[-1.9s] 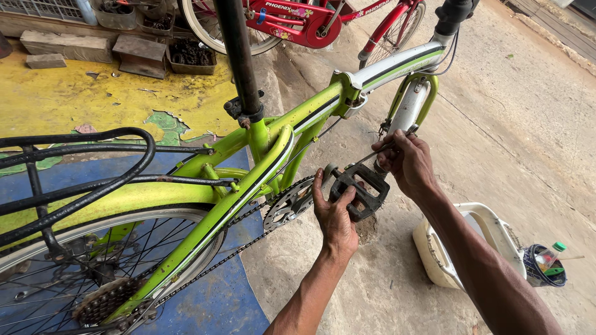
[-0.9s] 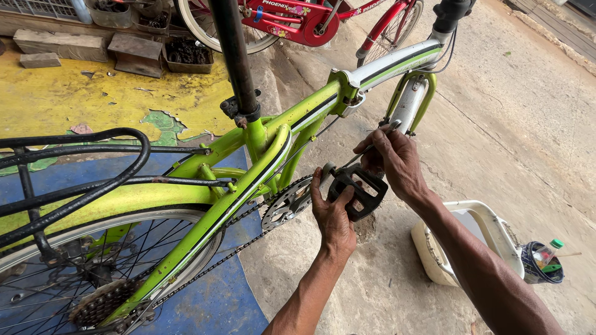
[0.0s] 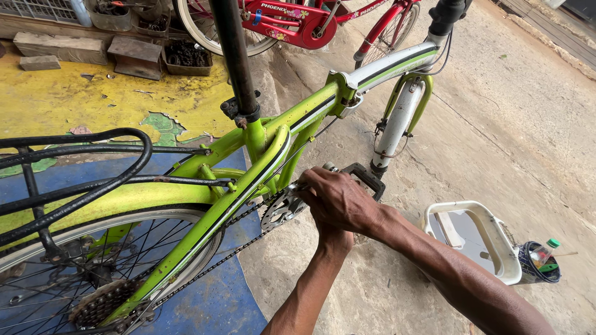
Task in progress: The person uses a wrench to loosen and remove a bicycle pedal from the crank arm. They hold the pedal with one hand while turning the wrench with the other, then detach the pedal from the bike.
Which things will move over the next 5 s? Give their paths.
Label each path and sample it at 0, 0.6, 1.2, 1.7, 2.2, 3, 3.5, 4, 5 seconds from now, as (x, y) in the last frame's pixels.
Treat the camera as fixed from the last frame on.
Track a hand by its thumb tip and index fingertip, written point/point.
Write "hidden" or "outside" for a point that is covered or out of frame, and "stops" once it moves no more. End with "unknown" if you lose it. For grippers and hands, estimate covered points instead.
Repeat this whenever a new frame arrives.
black bicycle pedal: (365, 182) (351, 198) (325, 235) (341, 234) (349, 213) (326, 229) (315, 220) (314, 214) (313, 215)
metal wrench: (300, 187) (365, 252) (272, 310) stops
left hand: (327, 189)/(332, 176) (345, 196)/(314, 177) (313, 215)/(314, 211) (328, 225)/(326, 215) (334, 217)/(328, 205) (306, 194)/(297, 173) (290, 188)/(289, 179) (286, 190)/(284, 178) (282, 189)/(279, 178)
right hand: (300, 197)/(306, 188) (375, 225)/(365, 244) (350, 220)/(334, 215) (339, 233)/(337, 214) (349, 218)/(352, 199) (316, 200)/(309, 204) (304, 187)/(304, 197) (298, 185)/(300, 193) (304, 175)/(299, 189)

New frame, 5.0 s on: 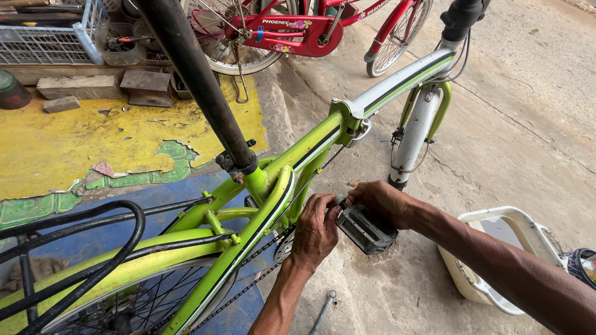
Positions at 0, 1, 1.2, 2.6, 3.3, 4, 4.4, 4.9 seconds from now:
metal wrench: (322, 315) (322, 315) (322, 315) (318, 326) (372, 255) (388, 185) (385, 189) (381, 198)
right hand: (354, 191)/(350, 205) (359, 240)/(351, 202) (357, 238)/(351, 202) (317, 324)/(314, 312) (374, 248)/(367, 239) (388, 196)/(375, 188) (383, 199)/(371, 191) (381, 205)/(370, 199)

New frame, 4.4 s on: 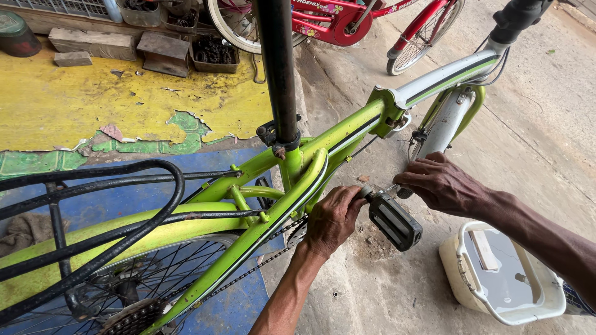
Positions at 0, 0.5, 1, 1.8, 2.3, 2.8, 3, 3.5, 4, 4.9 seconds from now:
left hand: (362, 201)/(359, 187) (363, 201)/(359, 188) (363, 200)/(359, 188) (362, 200)/(360, 190) (360, 204)/(354, 187) (367, 216)/(375, 217) (369, 215)/(375, 209) (367, 209)/(370, 200) (374, 216)/(371, 206) (373, 217)/(369, 207)
right hand: (406, 192)/(395, 183) (402, 198)/(391, 191) (394, 209)/(386, 193) (385, 223)/(380, 200) (389, 218)/(384, 200) (419, 193)/(408, 185) (418, 193)/(404, 180) (420, 194)/(396, 182) (411, 194)/(397, 184) (401, 211)/(393, 189)

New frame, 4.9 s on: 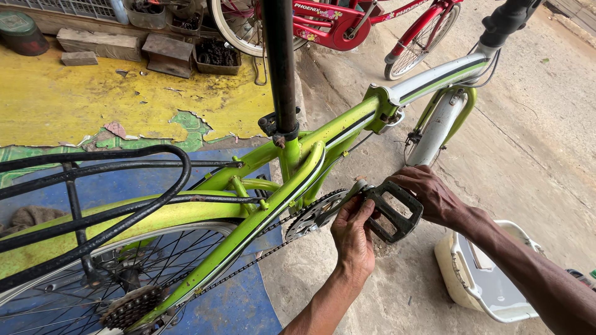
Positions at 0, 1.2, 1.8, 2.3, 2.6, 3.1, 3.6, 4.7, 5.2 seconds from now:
left hand: (367, 204)/(363, 195) (369, 200)/(356, 181) (368, 200)/(357, 181) (369, 198)/(356, 179) (370, 200)/(356, 180) (370, 201)/(355, 180) (372, 201)/(352, 180) (372, 198)/(361, 179) (372, 198)/(362, 180)
right hand: (393, 200)/(386, 180) (398, 181)/(392, 173) (398, 185)/(388, 173) (397, 185)/(388, 177) (397, 185)/(387, 177) (391, 190)/(383, 179) (390, 191)/(382, 179) (402, 178)/(388, 174) (395, 182)/(391, 175)

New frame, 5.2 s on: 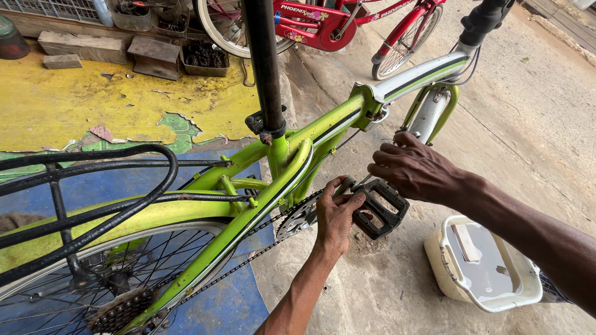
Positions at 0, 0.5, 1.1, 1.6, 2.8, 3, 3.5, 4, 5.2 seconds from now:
right hand: (384, 178)/(380, 172) (366, 204)/(363, 190) (391, 176)/(376, 169) (379, 186)/(371, 178) (387, 181)/(378, 171) (386, 185)/(380, 177) (388, 186)/(377, 176) (376, 199)/(370, 186) (396, 180)/(380, 167)

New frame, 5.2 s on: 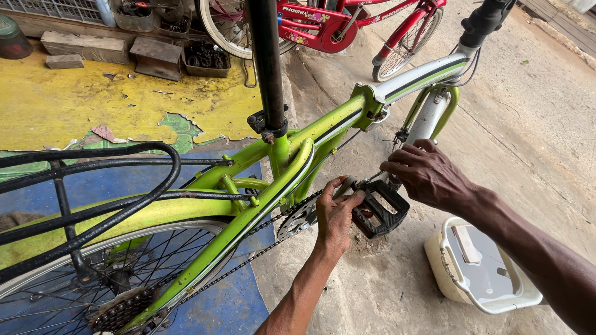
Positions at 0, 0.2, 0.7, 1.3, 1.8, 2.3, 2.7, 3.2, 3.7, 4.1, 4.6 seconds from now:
right hand: (397, 179)/(381, 167) (393, 178)/(378, 169) (384, 181)/(375, 173) (366, 205)/(367, 199) (351, 219)/(348, 191) (352, 211)/(354, 184) (349, 212)/(348, 193) (346, 220)/(345, 195) (366, 200)/(360, 188) (345, 219)/(341, 195) (368, 205)/(364, 187)

